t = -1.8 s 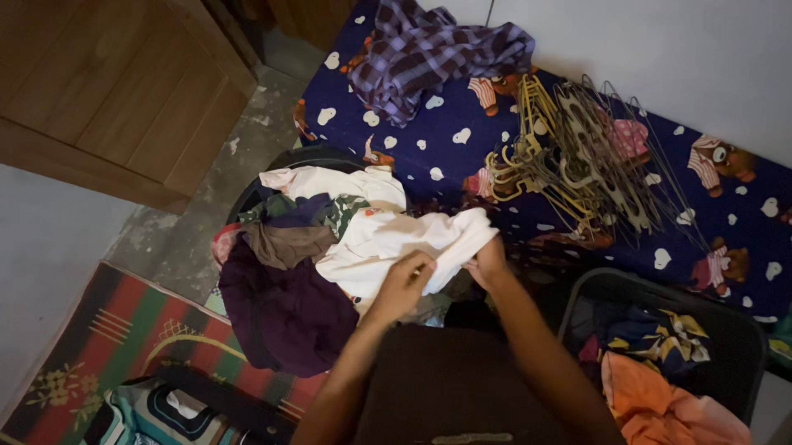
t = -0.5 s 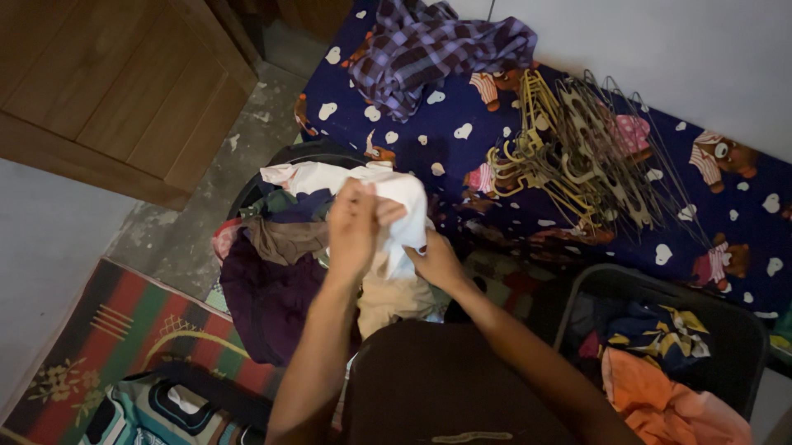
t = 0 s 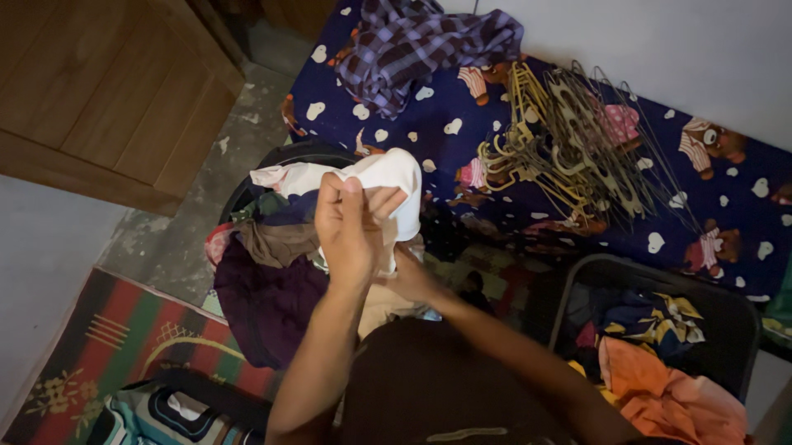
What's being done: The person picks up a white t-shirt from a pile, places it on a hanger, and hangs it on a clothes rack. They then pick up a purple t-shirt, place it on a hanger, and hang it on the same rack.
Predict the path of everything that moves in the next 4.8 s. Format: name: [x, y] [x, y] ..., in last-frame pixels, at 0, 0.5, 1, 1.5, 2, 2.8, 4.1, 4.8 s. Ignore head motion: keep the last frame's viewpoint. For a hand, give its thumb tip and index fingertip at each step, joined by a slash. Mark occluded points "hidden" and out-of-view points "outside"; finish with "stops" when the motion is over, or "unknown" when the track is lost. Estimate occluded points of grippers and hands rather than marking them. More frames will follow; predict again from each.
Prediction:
white t-shirt: [391, 204] [423, 222] [518, 254] [557, 311] [555, 271] [558, 232] [546, 190] [537, 197]
thin wire hanger: hidden hidden hidden hidden hidden hidden [646, 163] [636, 150]
left hand: [351, 184]/[358, 192] [251, 170]/[222, 165] [367, 219]/[374, 208] [502, 294]/[510, 291] [490, 238]/[495, 227] [507, 218]/[517, 211] [521, 195]/[531, 186] [514, 198]/[519, 189]
right hand: [370, 278]/[379, 239] [546, 228]/[540, 213] [656, 271]/[643, 262] [624, 299]/[609, 287] [642, 281]/[629, 275] [654, 188]/[670, 177] [627, 167]/[626, 149] [616, 134]/[614, 127]

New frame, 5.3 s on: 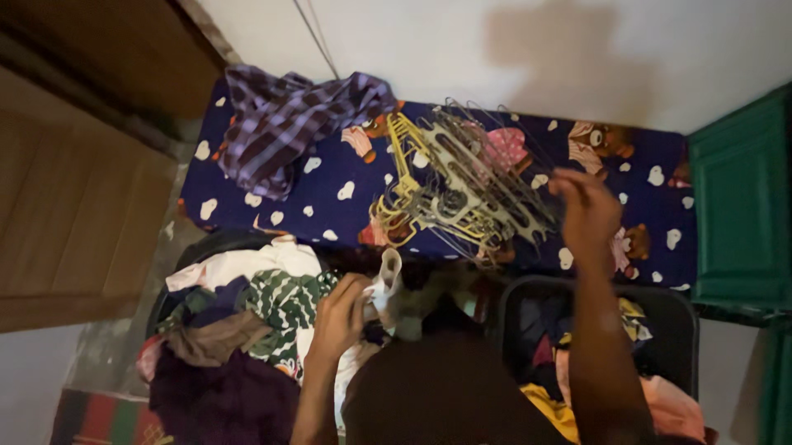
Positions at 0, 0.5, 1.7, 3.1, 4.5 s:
white t-shirt: [384, 284] [373, 305] [348, 324] [401, 324] [390, 317]
thin wire hanger: [520, 218] [470, 294] [416, 319] [428, 312] [426, 308]
left hand: [364, 292]/[370, 285] [358, 305]/[366, 295] [347, 323]/[349, 316] [338, 336]/[340, 318] [334, 308]/[318, 285]
right hand: [566, 182]/[562, 175] [544, 286]/[535, 285] [468, 311]/[462, 308] [457, 313]/[452, 302] [463, 310]/[458, 302]

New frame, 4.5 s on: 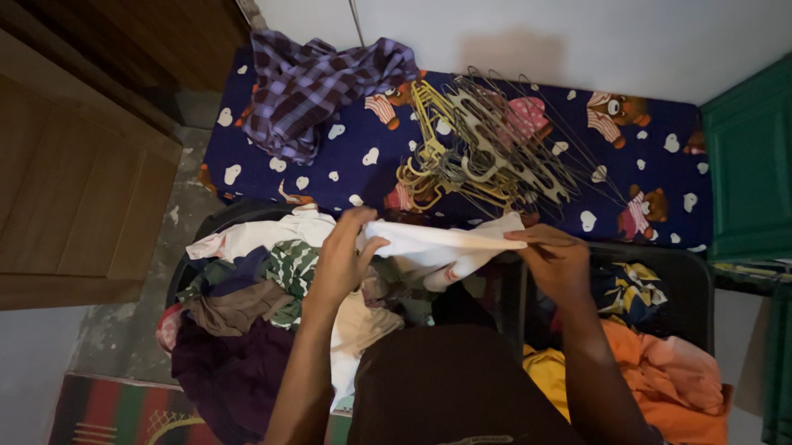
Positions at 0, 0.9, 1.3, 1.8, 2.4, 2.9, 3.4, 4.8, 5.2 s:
white t-shirt: [443, 248] [455, 262] [455, 264] [454, 256] [439, 251] [450, 257] [457, 262] [406, 252] [390, 248]
thin wire hanger: [476, 242] [486, 248] [483, 253] [485, 246] [474, 244] [475, 246] [482, 245] [445, 244] [409, 225]
left hand: [387, 240]/[373, 216] [391, 242]/[396, 237] [416, 243]/[419, 238] [378, 233]/[381, 231] [364, 244]/[375, 224] [387, 245]/[395, 233] [408, 246]/[413, 238] [375, 230]/[377, 219] [340, 229]/[347, 215]
right hand: [514, 242]/[510, 233] [523, 250]/[520, 241] [516, 256]/[511, 246] [529, 249]/[525, 239] [519, 250]/[516, 240] [514, 250]/[512, 239] [503, 249]/[505, 233] [463, 253]/[460, 221] [434, 256]/[433, 243]

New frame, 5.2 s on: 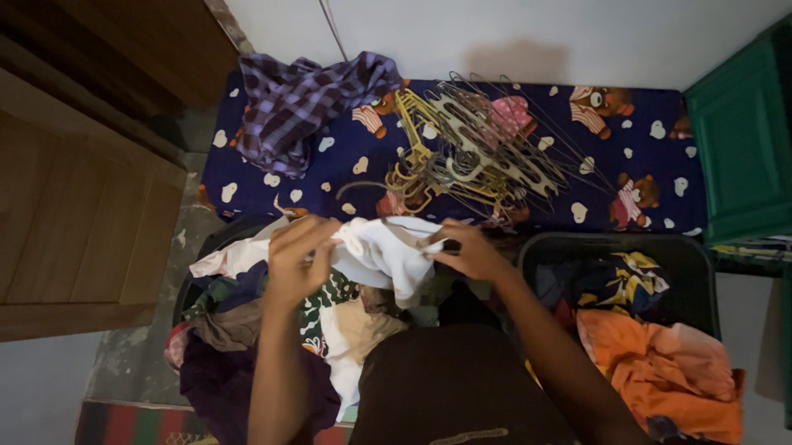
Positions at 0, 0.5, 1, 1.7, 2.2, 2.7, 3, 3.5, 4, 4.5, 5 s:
white t-shirt: [384, 252] [397, 242] [406, 240] [411, 251] [411, 248] [412, 243] [413, 239] [428, 246] [412, 244] [415, 235] [421, 231]
thin wire hanger: [398, 227] [391, 216] [407, 219] [418, 226] [418, 227] [432, 220] [442, 207] [434, 222] [424, 225] [417, 210] [423, 199]
left hand: [331, 236]/[337, 222] [309, 232]/[311, 221] [334, 236]/[341, 222] [359, 241]/[365, 232] [359, 246]/[363, 235] [333, 235]/[339, 231] [290, 234]/[294, 225] [362, 246]/[357, 235] [344, 235]/[335, 228] [340, 226]/[343, 214] [347, 209]/[351, 202]
right hand: [430, 258]/[428, 245] [482, 244]/[491, 230] [492, 231]/[499, 224] [458, 257]/[457, 207] [466, 251]/[458, 228] [490, 236]/[481, 223] [523, 226]/[515, 213] [507, 227]/[502, 224] [501, 227]/[503, 202] [505, 200]/[508, 191] [500, 194]/[499, 176]

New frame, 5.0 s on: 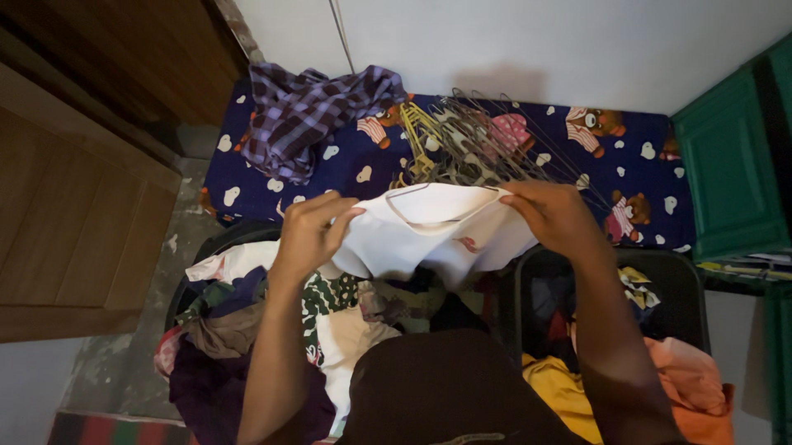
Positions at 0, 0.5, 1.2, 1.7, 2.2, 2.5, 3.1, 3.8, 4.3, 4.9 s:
white t-shirt: [427, 232] [431, 231] [433, 229] [434, 227] [434, 230] [436, 233] [457, 234] [459, 235] [449, 228] [443, 234]
thin wire hanger: [431, 201] [433, 203] [435, 207] [442, 199] [441, 202] [444, 207] [457, 207] [457, 210] [448, 199] [442, 214]
left hand: [356, 209]/[361, 203] [341, 210]/[342, 204] [337, 214]/[343, 207] [335, 216]/[328, 192] [332, 222]/[334, 214] [329, 220]/[337, 215] [372, 220]/[367, 203] [357, 208]/[365, 200] [360, 221]/[356, 211] [340, 221]/[333, 209]
right hand: [504, 200]/[504, 183] [525, 196]/[525, 189] [521, 197]/[517, 185] [546, 191]/[545, 180] [548, 196]/[544, 187] [550, 198]/[545, 186] [553, 204]/[550, 193] [550, 211]/[547, 198] [554, 200]/[553, 189] [554, 205]/[549, 197]

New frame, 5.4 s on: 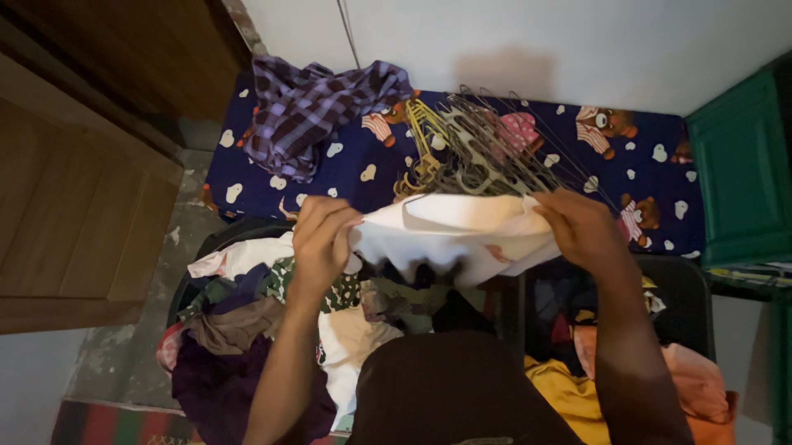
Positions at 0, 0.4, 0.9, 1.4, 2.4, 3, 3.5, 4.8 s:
white t-shirt: [448, 234] [447, 236] [449, 236] [434, 229] [437, 234] [429, 240] [427, 237] [435, 229]
thin wire hanger: [448, 211] [445, 215] [447, 214] [431, 209] [423, 213] [423, 215] [421, 211] [428, 204]
left hand: [353, 218]/[356, 212] [355, 219]/[347, 200] [362, 228]/[363, 214] [340, 218]/[347, 209] [317, 222]/[324, 213] [326, 226]/[330, 217] [324, 226]/[329, 217] [327, 215]/[318, 199]
right hand: [542, 210]/[538, 197] [546, 209]/[543, 200] [545, 206]/[541, 197] [523, 217]/[526, 215] [552, 219]/[567, 220] [521, 229]/[519, 215] [566, 194]/[560, 178] [548, 208]/[549, 199]

